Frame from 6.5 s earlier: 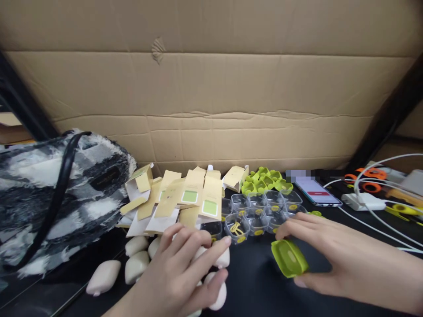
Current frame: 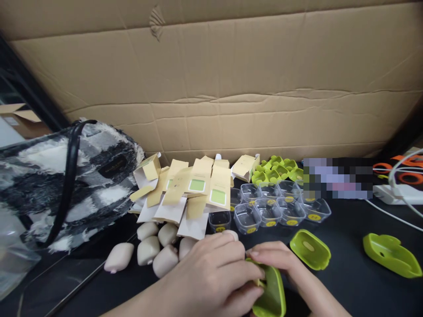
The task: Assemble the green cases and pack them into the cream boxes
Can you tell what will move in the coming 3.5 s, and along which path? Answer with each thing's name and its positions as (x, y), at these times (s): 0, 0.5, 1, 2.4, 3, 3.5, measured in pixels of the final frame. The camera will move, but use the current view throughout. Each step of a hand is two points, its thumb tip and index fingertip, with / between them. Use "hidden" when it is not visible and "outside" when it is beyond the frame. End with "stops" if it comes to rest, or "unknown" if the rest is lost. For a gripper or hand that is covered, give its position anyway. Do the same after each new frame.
green case shell: (271, 291) (270, 278) (274, 287) (341, 207) (335, 211) (335, 211)
green case shell: (391, 254) (391, 254) (391, 254) (391, 254) (391, 255) (372, 234)
yellow ring loop: (259, 283) (268, 273) hidden hidden hidden hidden
yellow ring loop: hidden hidden hidden (230, 221) (223, 211) (225, 213)
left hand: (263, 277)/(258, 286) (262, 292)/(268, 285) (260, 287)/(264, 286) (242, 227)/(238, 223) (232, 214)/(227, 208) (233, 215)/(228, 202)
right hand: (257, 296)/(247, 256) (262, 299)/(258, 251) (268, 297)/(257, 260) (332, 211)/(320, 191) (365, 242)/(368, 227) (346, 213)/(327, 209)

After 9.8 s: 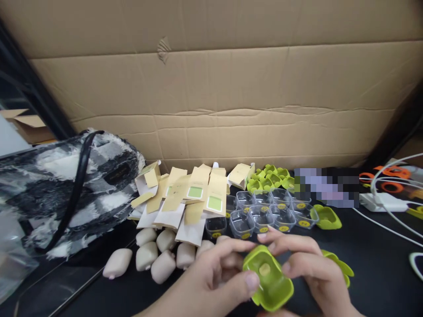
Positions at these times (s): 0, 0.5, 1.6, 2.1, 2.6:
green case shell: (338, 267) (319, 260) (302, 247) stops
green case shell: (268, 277) (213, 207) (225, 256) (257, 272) (243, 290)
pale pink pod: hidden (215, 279) (223, 293) (291, 237) (257, 279)
yellow ring loop: (264, 269) (214, 206) hidden (254, 266) hidden
left hand: (260, 271)/(261, 247) (203, 200)/(217, 208) (237, 251)/(240, 239) (249, 277)/(256, 243) (245, 279)/(263, 274)
right hand: (271, 309)/(281, 270) (318, 265)/(297, 238) (226, 298)/(224, 283) (283, 249)/(282, 219) (264, 294)/(244, 263)

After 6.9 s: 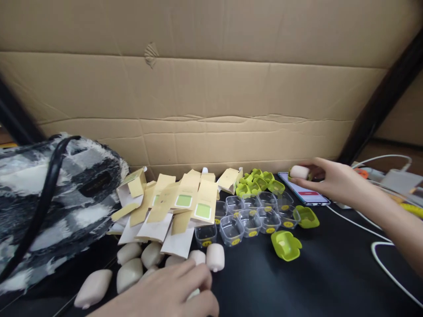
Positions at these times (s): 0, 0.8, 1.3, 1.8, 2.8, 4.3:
green case shell: (286, 245) (286, 245) (289, 246) (284, 260) (270, 309) (241, 275)
green case shell: (309, 174) (290, 194) stops
pale pink pod: (299, 173) (286, 192) hidden hidden hidden hidden
off-white pod: hidden outside (239, 303) (240, 294) (248, 305) (241, 287)
right hand: (293, 177)/(296, 171) (286, 192)/(291, 190) (285, 249)/(305, 241) unknown

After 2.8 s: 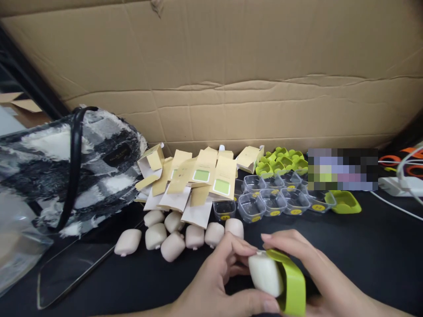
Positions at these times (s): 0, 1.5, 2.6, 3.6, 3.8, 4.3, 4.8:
green case shell: (291, 282) (259, 248) (270, 258) (347, 233) (346, 233) (343, 232) hidden
green case shell: (344, 203) (344, 203) (344, 203) (344, 203) (344, 203) (342, 202) (359, 250)
off-white pod: (266, 274) (258, 258) (274, 276) (331, 234) (331, 232) (329, 231) hidden
pale pink pod: (234, 229) (234, 229) (234, 229) (234, 229) (234, 229) (247, 234) (264, 242)
left hand: outside/(252, 265) (280, 259)/(276, 250) (307, 302)/(279, 262) unknown
right hand: (270, 289)/(261, 248) (281, 276)/(273, 264) (293, 277)/(281, 265) (349, 231)/(327, 216) (352, 221)/(336, 209) (347, 204)/(339, 195) (333, 261)/(342, 209)

